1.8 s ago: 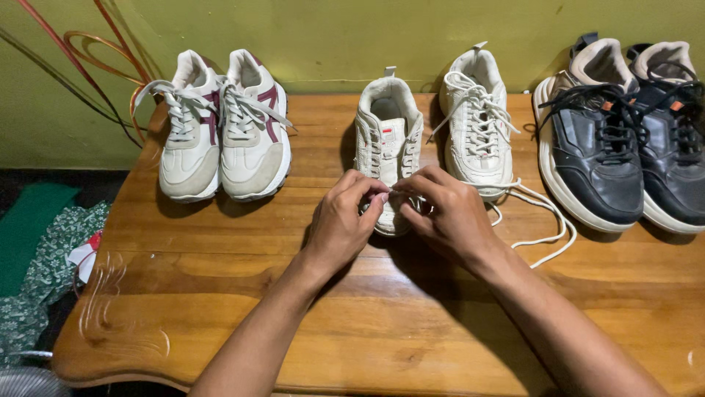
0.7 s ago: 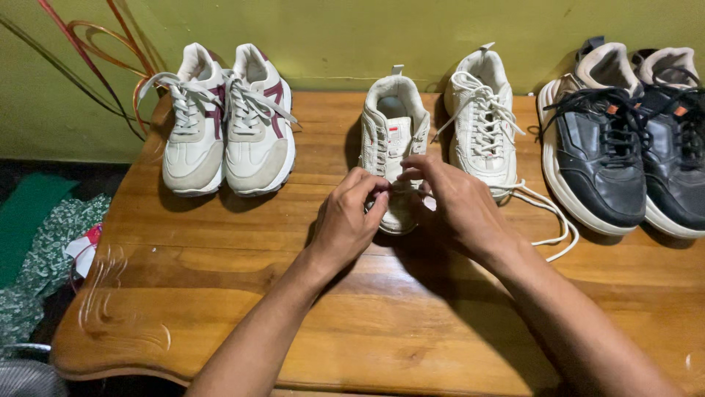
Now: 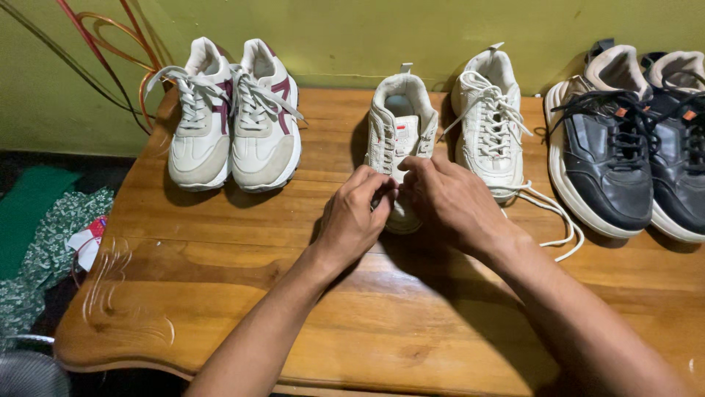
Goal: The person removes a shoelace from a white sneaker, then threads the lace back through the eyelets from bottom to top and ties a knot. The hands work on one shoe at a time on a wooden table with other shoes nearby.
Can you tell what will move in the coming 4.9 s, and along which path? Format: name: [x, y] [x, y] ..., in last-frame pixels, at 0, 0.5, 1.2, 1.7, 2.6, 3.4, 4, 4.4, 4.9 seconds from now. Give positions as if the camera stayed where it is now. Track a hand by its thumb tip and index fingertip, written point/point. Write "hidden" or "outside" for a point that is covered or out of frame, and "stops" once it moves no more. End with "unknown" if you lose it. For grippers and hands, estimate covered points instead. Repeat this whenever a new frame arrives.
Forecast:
left hand: [389, 192]/[391, 182] [389, 193]/[393, 183] [389, 196]/[389, 182] [397, 200]/[395, 186] [392, 193]/[387, 185] [413, 206]/[411, 197] [417, 191]/[416, 175] [419, 190]/[422, 174] [423, 187]/[423, 173]
right hand: [414, 193]/[409, 163] [417, 194]/[407, 161] [412, 190]/[419, 161] [411, 192]/[425, 168] [419, 193]/[434, 173] [428, 207]/[429, 197] [440, 185]/[446, 180] [438, 185]/[449, 180] [437, 188]/[440, 179]

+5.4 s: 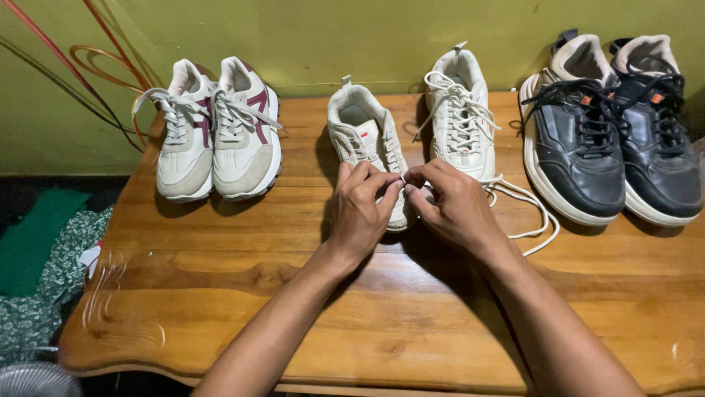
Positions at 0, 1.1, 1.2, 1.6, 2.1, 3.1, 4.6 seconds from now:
white shoelace: [527, 198] [377, 196] [373, 196] [384, 199] [389, 200] [387, 202] [430, 196]
left hand: [399, 185]/[397, 176] [188, 138]/[179, 132] [224, 133]/[219, 123] [313, 163]/[312, 156] [315, 155]/[314, 153] [367, 15]/[366, 16] [437, 184]/[433, 178]
right hand: [410, 189]/[409, 177] [439, 188]/[448, 170] [449, 180]/[461, 164] [422, 188]/[428, 167] [399, 214]/[403, 195] [451, 277]/[444, 259] [457, 166]/[435, 144]

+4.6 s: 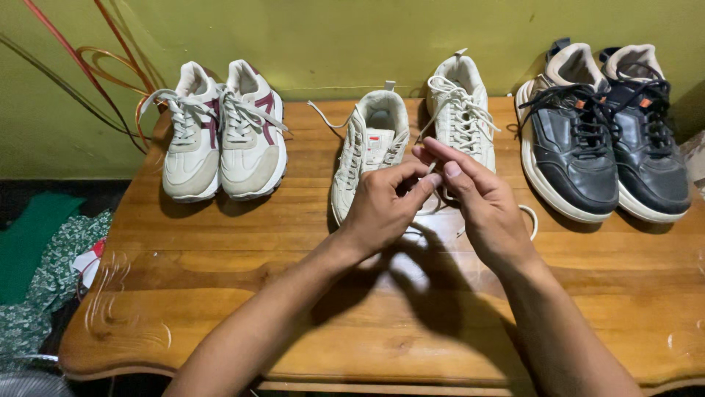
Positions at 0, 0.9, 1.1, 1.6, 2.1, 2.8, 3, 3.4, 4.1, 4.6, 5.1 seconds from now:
white shoelace: [430, 193] [391, 211] [387, 207] [379, 218] [388, 223] [387, 229] [389, 228] [388, 228] [383, 229] [374, 226] [347, 217]
left hand: [437, 181]/[433, 175] [397, 183]/[403, 185] [361, 151]/[368, 139] [298, 132]/[307, 118] [344, 188]/[351, 186] [349, 187]/[350, 174] [349, 189]/[348, 176] [340, 185]/[337, 177] [343, 188]/[339, 182] [343, 187]/[342, 180] [346, 187]/[345, 181]
right hand: [456, 163]/[434, 143] [391, 235]/[391, 206] [396, 255]/[402, 240] [428, 245]/[430, 225] [375, 188]/[366, 165] [357, 179]/[377, 183] [357, 177]/[370, 185] [361, 179]/[370, 182] [368, 195]/[360, 181] [358, 191]/[359, 181] [359, 193]/[364, 180]

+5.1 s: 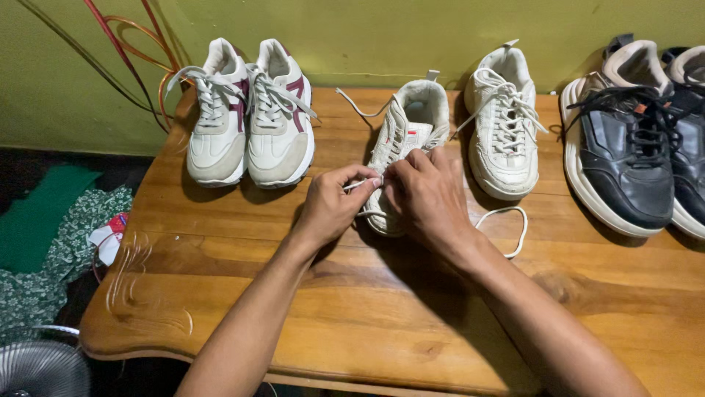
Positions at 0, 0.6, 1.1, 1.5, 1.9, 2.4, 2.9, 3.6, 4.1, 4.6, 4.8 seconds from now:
white shoelace: [374, 213] [408, 223] [406, 224] [406, 223] [403, 223] [419, 223] [437, 204] [441, 182] [436, 179] [428, 179] [430, 177]
left hand: [375, 182]/[374, 176] [384, 192]/[381, 175] [382, 184]/[379, 175] [385, 189]/[377, 180] [382, 186]/[376, 183] [380, 184]/[372, 174] [388, 191]/[379, 182] [417, 220]/[404, 172] [363, 167]/[364, 160] [368, 94]/[373, 93] [371, 88]/[369, 98]
right hand: [389, 189]/[395, 176] [410, 191]/[412, 174] [399, 196]/[397, 179] [396, 193]/[392, 178] [393, 193]/[393, 181] [425, 168]/[434, 161] [652, 98]/[648, 104] [703, 120]/[700, 117] [607, 125]/[605, 129] [536, 134]/[535, 135] [517, 136]/[516, 133]

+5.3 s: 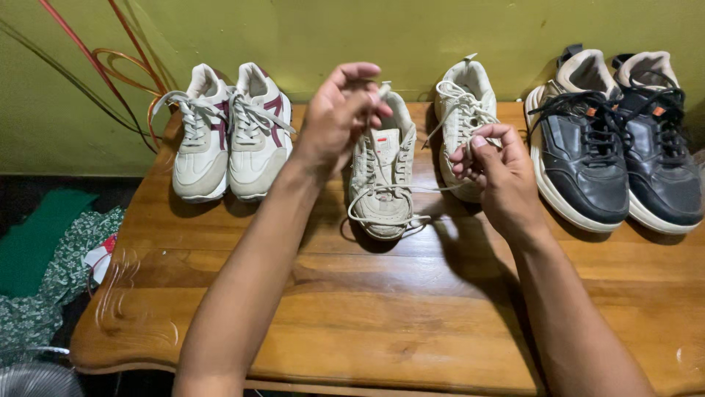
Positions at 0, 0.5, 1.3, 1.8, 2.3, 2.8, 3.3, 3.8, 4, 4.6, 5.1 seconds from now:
white shoelace: [405, 189] [410, 185] [399, 193] [406, 194] [411, 186] [413, 189] [424, 176] [434, 120] [431, 115] [439, 150] [425, 158]
left hand: [372, 99]/[373, 78] [403, 192]/[403, 166] [380, 178]/[388, 165] [397, 190]/[403, 182] [400, 194]/[402, 183] [402, 187]/[402, 175] [406, 242]/[385, 148] [408, 246]/[386, 150] [408, 243]/[388, 152] [409, 217]/[400, 172] [333, 176]/[335, 153]
right hand: [480, 142]/[477, 137] [425, 177]/[425, 166] [438, 190]/[442, 164] [412, 186]/[422, 131] [407, 201]/[439, 135] [394, 205]/[402, 201] outside/[490, 68] outside/[560, 25] [561, 1]/[539, 48] outside [684, 4]/[642, 26]

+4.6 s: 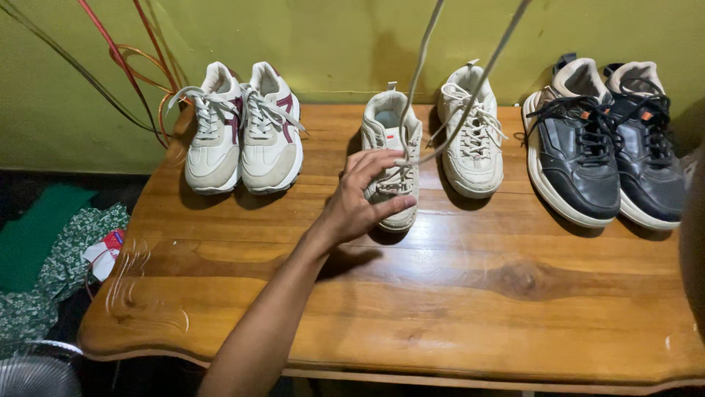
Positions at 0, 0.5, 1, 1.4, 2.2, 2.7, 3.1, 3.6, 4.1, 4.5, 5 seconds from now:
white shoelace: [438, 146] [426, 151] [449, 199] [422, 201] [453, 199] [446, 247] [452, 243] [453, 245] [450, 249] [450, 253] [453, 257]
left hand: [410, 208]/[402, 165] [339, 166]/[341, 145] [332, 164]/[334, 135] [398, 193]/[401, 162] [399, 248]/[401, 223] [411, 175]/[422, 181] [424, 199]/[421, 196] [412, 204]/[415, 192] [410, 186]/[403, 183] [395, 183]/[398, 172] [403, 184]/[407, 173]
right hand: outside/[554, 7] [664, 15]/[627, 34] [630, 109]/[607, 117] [439, 226]/[439, 179] [513, 153]/[488, 139] [427, 202]/[433, 190] [438, 184]/[428, 184] [436, 199]/[433, 207] [427, 200]/[419, 200] [419, 187]/[425, 183] [420, 190]/[422, 180]

